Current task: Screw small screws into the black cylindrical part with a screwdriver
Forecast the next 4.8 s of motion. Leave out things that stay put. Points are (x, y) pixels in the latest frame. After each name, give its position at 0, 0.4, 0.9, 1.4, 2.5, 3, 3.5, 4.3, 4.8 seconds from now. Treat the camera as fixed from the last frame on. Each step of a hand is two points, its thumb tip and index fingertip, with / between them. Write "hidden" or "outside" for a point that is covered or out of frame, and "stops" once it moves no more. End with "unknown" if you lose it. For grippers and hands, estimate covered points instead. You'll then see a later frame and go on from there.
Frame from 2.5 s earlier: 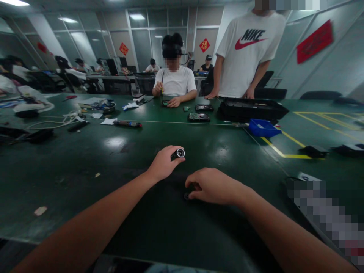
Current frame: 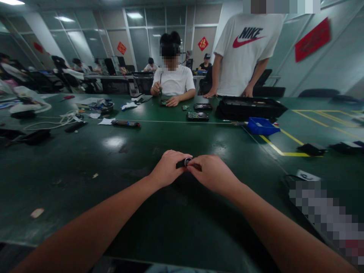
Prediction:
black cylindrical part with silver rim: (184, 162) (183, 162) (184, 163) (184, 163) (179, 156) stops
small round metal insert: (188, 162) (187, 162) hidden hidden (182, 155) stops
left hand: (189, 168)/(194, 159) (189, 167)/(193, 158) (190, 169)/(195, 160) (192, 170)/(195, 161) (186, 162)/(186, 150) (187, 163)/(188, 151) (188, 164)/(189, 153) (186, 162)/(188, 148) (186, 162)/(187, 149)
right hand: (190, 166)/(190, 172) (190, 166)/(188, 170) (192, 164)/(194, 171) (192, 164)/(192, 168) (212, 139)/(207, 137) (207, 144)/(204, 142) (200, 148)/(205, 151) (210, 142)/(204, 144) (216, 138)/(209, 141)

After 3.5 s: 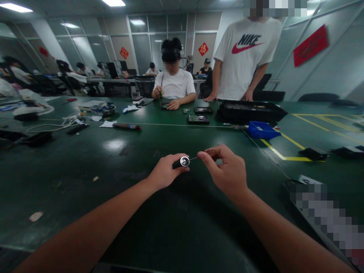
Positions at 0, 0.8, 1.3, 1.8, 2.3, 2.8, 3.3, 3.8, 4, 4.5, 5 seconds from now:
right hand: (201, 152)/(205, 155) (210, 147)/(204, 149) (217, 143)/(209, 146) (200, 155)/(204, 157) (207, 151)/(203, 150) (216, 143)/(210, 146) (204, 150)/(203, 152) (202, 156)/(198, 157) (207, 149)/(203, 149) (213, 144)/(208, 147) (209, 148)/(205, 148)

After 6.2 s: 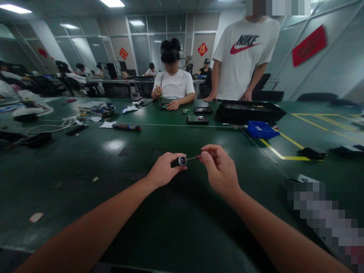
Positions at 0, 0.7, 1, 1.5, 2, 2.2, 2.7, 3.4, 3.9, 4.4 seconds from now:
small red-handled screwdriver: (200, 157) (206, 152) (208, 155) (200, 155) (202, 157) (203, 156) (207, 153) hidden hidden hidden
small round metal insert: (183, 161) (182, 160) (183, 160) (184, 161) (185, 163) (187, 163) (192, 164) (194, 160) (193, 154) (187, 164)
left hand: (185, 167)/(186, 156) (184, 166)/(186, 155) (185, 166)/(186, 155) (186, 168)/(187, 156) (187, 169)/(189, 158) (186, 169)/(188, 159) (185, 167)/(186, 156) (185, 164)/(185, 153) (185, 165)/(186, 154) (190, 171)/(192, 161)
right hand: (203, 152)/(200, 151) (216, 143)/(210, 147) (212, 146)/(208, 150) (202, 152)/(200, 151) (199, 155)/(198, 154) (200, 154)/(199, 154) (204, 149)/(205, 151) (196, 160)/(194, 159) (195, 158)/(193, 157) (192, 166)/(189, 170)

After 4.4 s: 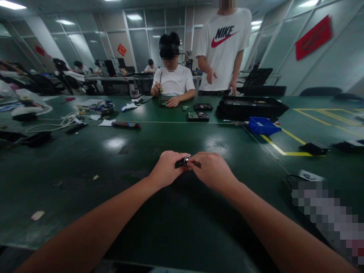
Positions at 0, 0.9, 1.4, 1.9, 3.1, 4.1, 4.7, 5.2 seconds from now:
left hand: (191, 168)/(192, 157) (188, 165)/(191, 155) (189, 165)/(191, 155) (189, 165)/(190, 154) stops
right hand: (192, 163)/(189, 167) (191, 164)/(187, 165) (191, 165)/(185, 163) (194, 165)/(186, 164) (205, 146)/(201, 145) (204, 147)/(201, 148) (212, 141)/(207, 145) (196, 152)/(205, 157)

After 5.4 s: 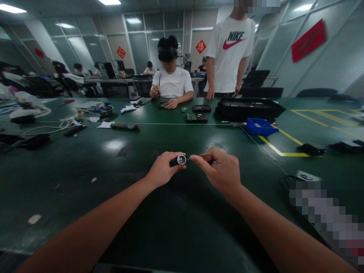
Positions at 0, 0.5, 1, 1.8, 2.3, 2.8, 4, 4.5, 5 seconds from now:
small red-handled screwdriver: (202, 158) (199, 157) (201, 152) (201, 154) (197, 158) (201, 152) (200, 152) (202, 150) (198, 155)
right hand: (192, 156)/(204, 162) (200, 153)/(197, 156) (210, 143)/(203, 147) (196, 151)/(201, 157) (198, 154)/(195, 158) (210, 142)/(205, 147) (206, 146)/(201, 147) (210, 142)/(205, 146) (198, 152)/(197, 151)

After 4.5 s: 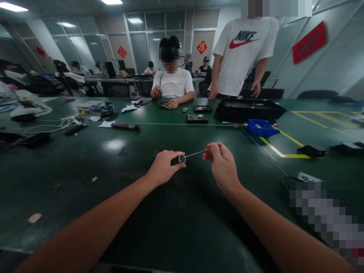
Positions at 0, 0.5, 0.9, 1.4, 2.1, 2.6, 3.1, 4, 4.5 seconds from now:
small round metal insert: (182, 159) (184, 160) (185, 162) (193, 171) (193, 172) (192, 168) (190, 158) (187, 163) (185, 159)
left hand: (185, 165)/(185, 155) (186, 167)/(187, 156) (186, 168)/(187, 157) (183, 163)/(184, 152) (179, 159)/(179, 144) (182, 161)/(181, 149) (185, 166)/(187, 156) (189, 169)/(192, 161) (187, 166)/(188, 156)
right hand: (212, 143)/(207, 146) (200, 153)/(199, 151) (199, 153)/(199, 152) (206, 147)/(207, 148) (196, 172)/(195, 172) (195, 170)/(194, 171) (194, 162)/(193, 162) (192, 165)/(188, 167) (197, 159)/(191, 155)

